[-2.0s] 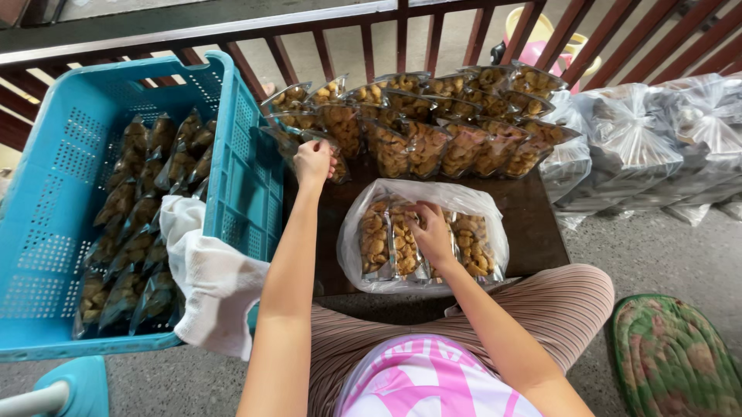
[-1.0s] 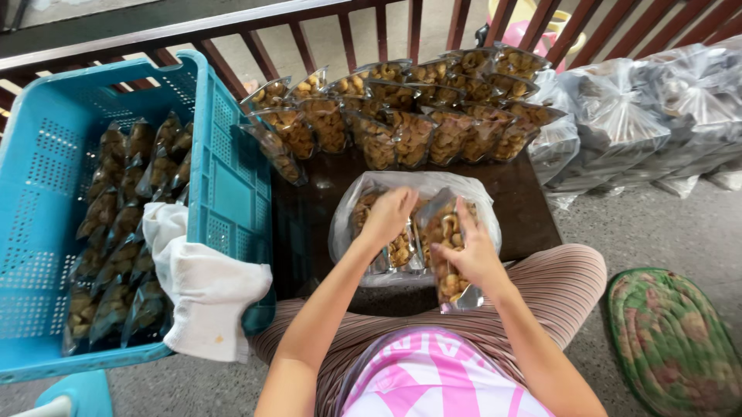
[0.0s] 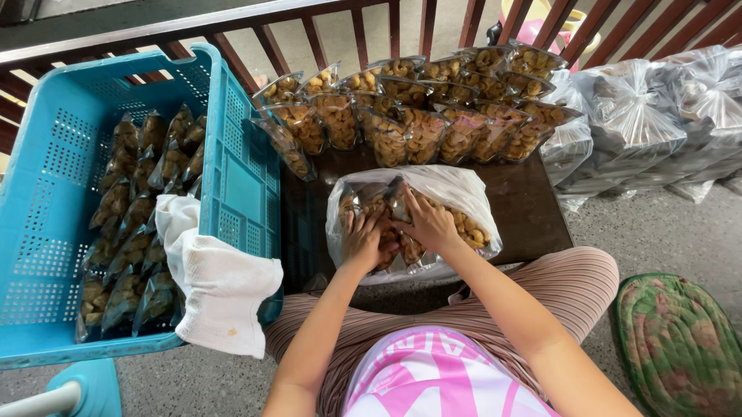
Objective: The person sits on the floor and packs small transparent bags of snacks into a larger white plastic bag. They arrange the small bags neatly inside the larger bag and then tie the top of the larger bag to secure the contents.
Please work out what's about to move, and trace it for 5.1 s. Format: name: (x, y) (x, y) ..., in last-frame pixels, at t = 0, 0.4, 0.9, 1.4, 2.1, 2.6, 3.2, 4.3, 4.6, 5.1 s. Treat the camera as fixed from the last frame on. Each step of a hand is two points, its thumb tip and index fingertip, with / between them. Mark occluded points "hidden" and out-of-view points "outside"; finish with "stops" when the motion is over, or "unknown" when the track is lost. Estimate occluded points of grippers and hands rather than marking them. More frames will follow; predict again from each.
large white plastic bag: (413, 225) (413, 225) (413, 225) (430, 221) (414, 223) (422, 216) (420, 212) (424, 219) stops
clear snack pouch: (409, 225) (413, 223) (426, 219) stops
left hand: (397, 246)/(388, 218) (398, 249)/(392, 216) (393, 226)/(397, 209) (366, 267)/(358, 254) (394, 234)/(396, 229) (337, 206)/(340, 214) (373, 252)/(359, 247) (329, 217)/(335, 222) (340, 209)/(342, 208) (367, 193)/(362, 192)
right hand: (397, 228)/(409, 185) (400, 217)/(406, 182) (425, 202)/(436, 179) (371, 250)/(368, 217) (380, 255)/(370, 228) (394, 250)/(376, 226) (382, 248)/(377, 217) (405, 248)/(379, 216) (399, 243)/(381, 215) (388, 252)/(382, 222)

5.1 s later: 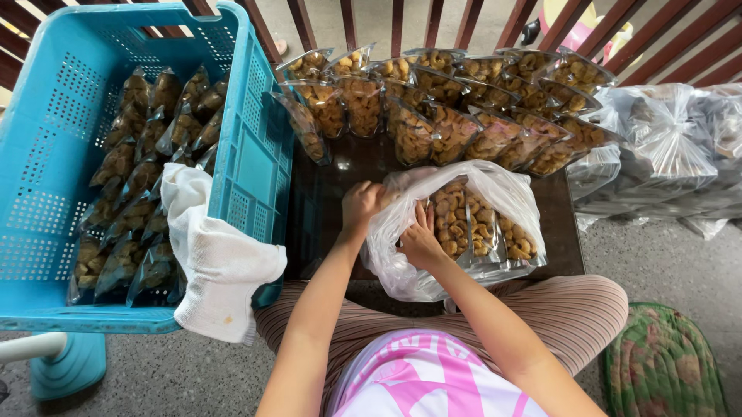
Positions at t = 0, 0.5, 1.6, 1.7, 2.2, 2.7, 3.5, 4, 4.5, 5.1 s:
large white plastic bag: (451, 229) (450, 231) (443, 231) (443, 229) (442, 238) (440, 235) (443, 234) (436, 228) (442, 229) (453, 223)
left hand: (385, 188)/(379, 186) (358, 192)/(359, 185) (377, 266)/(384, 271) (375, 259)/(379, 268) (373, 272)/(365, 258) (373, 270)/(375, 259) (316, 219)/(320, 208) (462, 270)/(472, 228) (490, 250)/(491, 227) (482, 245)/(481, 235)
right hand: (399, 251)/(397, 219) (395, 252)/(398, 224) (399, 248)/(398, 208) (408, 247)/(397, 213) (412, 249)/(394, 220) (412, 249)/(391, 222) (409, 238)/(408, 215) (531, 238)/(530, 234) (535, 248)/(546, 242) (500, 232)/(499, 217)

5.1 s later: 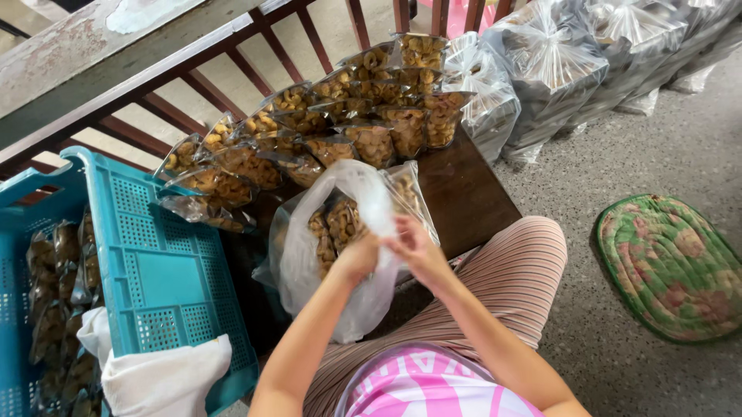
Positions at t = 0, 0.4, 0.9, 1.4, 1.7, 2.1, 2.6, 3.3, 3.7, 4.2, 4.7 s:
large white plastic bag: (345, 249) (353, 244) (363, 243) (365, 244) (362, 241) (357, 238) (338, 231) (353, 240) (355, 243) (355, 248) (348, 237)
left hand: (399, 246)/(395, 236) (439, 162)/(428, 159) (432, 200)/(434, 196) (406, 151)/(409, 145) (407, 237)/(410, 230) (411, 233)/(410, 229) (404, 217)/(408, 199) (408, 234)/(421, 220) (403, 218)/(414, 205) (300, 244)/(278, 230) (269, 221)/(284, 230)
right hand: (388, 239)/(389, 220) (419, 255)/(439, 222) (428, 247)/(429, 229) (433, 248)/(437, 230) (430, 249)/(425, 246) (422, 243)/(420, 253) (388, 213)/(419, 176) (439, 192)/(424, 185) (450, 166)/(429, 169) (434, 169)/(427, 180) (433, 156)/(428, 174)

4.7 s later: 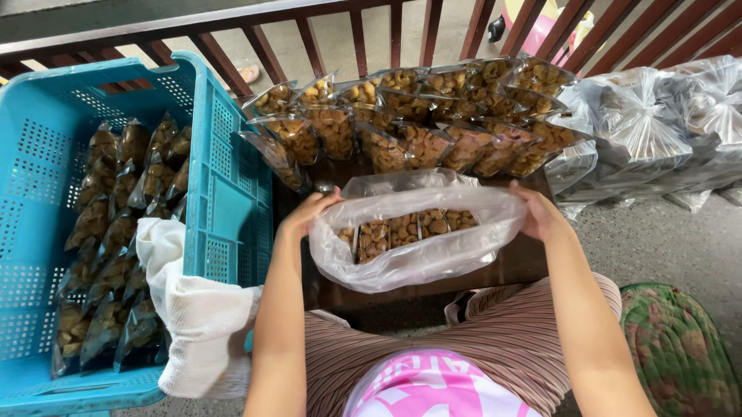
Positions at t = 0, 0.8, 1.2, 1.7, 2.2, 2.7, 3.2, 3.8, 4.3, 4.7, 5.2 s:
large white plastic bag: (415, 232) (412, 229) (413, 232) (414, 227) (411, 226) (406, 229) (406, 231) (410, 231) (418, 225) (423, 217) (429, 211)
left hand: (338, 190)/(344, 204) (297, 238)/(306, 223) (301, 229)/(287, 226) (340, 184)/(347, 196) (297, 207)/(303, 208) (330, 235)/(320, 232) (330, 248)/(318, 239) (319, 215)/(338, 197) (503, 196)/(502, 186) (512, 217)/(511, 214) (487, 239)/(503, 227)
right hand: (517, 182)/(503, 197) (519, 235)/(510, 224) (530, 209)/(535, 199) (500, 186)/(493, 190) (472, 246)/(505, 215) (430, 275)/(418, 231) (405, 289)/(409, 240) (503, 242)/(497, 244) (494, 246)/(512, 244) (493, 247)/(511, 238) (504, 242)/(501, 239)

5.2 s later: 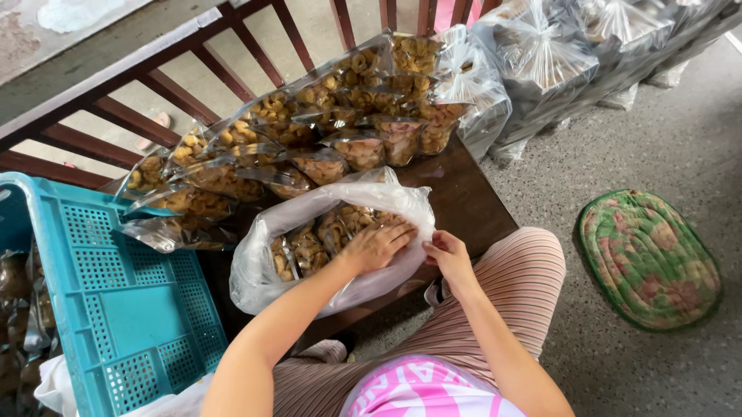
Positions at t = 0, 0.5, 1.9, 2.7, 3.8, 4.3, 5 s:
large white plastic bag: (334, 244) (348, 246) (342, 253) (344, 263) (343, 249) (331, 272) (324, 273)
left hand: (404, 248)/(415, 231) (400, 255)/(413, 247) (238, 311)/(243, 306) (246, 337)/(264, 323) (243, 261)/(240, 263) (212, 285)/(214, 293) (222, 282)/(227, 295)
right hand: (424, 242)/(422, 238) (446, 216)/(438, 218) (452, 202)/(443, 199) (412, 166)/(409, 177) (407, 180)/(414, 182) (416, 176)/(420, 194) (344, 282)/(327, 263)

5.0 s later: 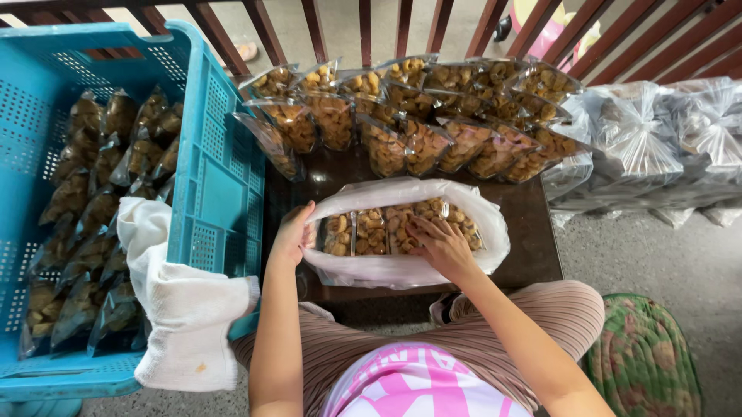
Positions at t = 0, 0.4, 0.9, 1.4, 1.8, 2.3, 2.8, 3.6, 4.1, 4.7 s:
clear snack pouch: (271, 146) (271, 146) (352, 169) (403, 206) (378, 220) (374, 226) (367, 223) (362, 233) (358, 222) (364, 224)
clear snack pouch: (385, 148) (385, 148) (385, 148) (385, 148) (385, 148) (385, 148) (389, 147) (417, 222) (400, 228) (402, 230)
left hand: (311, 202)/(309, 216) (287, 169)/(273, 180) (345, 234)/(348, 234) (361, 260)/(357, 254) (356, 198)/(342, 174) (395, 212)/(348, 173) (381, 207)/(336, 171) (371, 211)/(333, 171) (381, 181)/(367, 173) (407, 186)/(417, 168)
right hand: (415, 250)/(409, 226) (417, 247)/(416, 226) (433, 192)/(396, 202) (396, 243)/(422, 206) (380, 262)/(399, 219) (375, 251)/(391, 215) (403, 150)/(400, 129) (425, 279)/(444, 261) (396, 288)/(420, 241) (423, 258)/(420, 246)

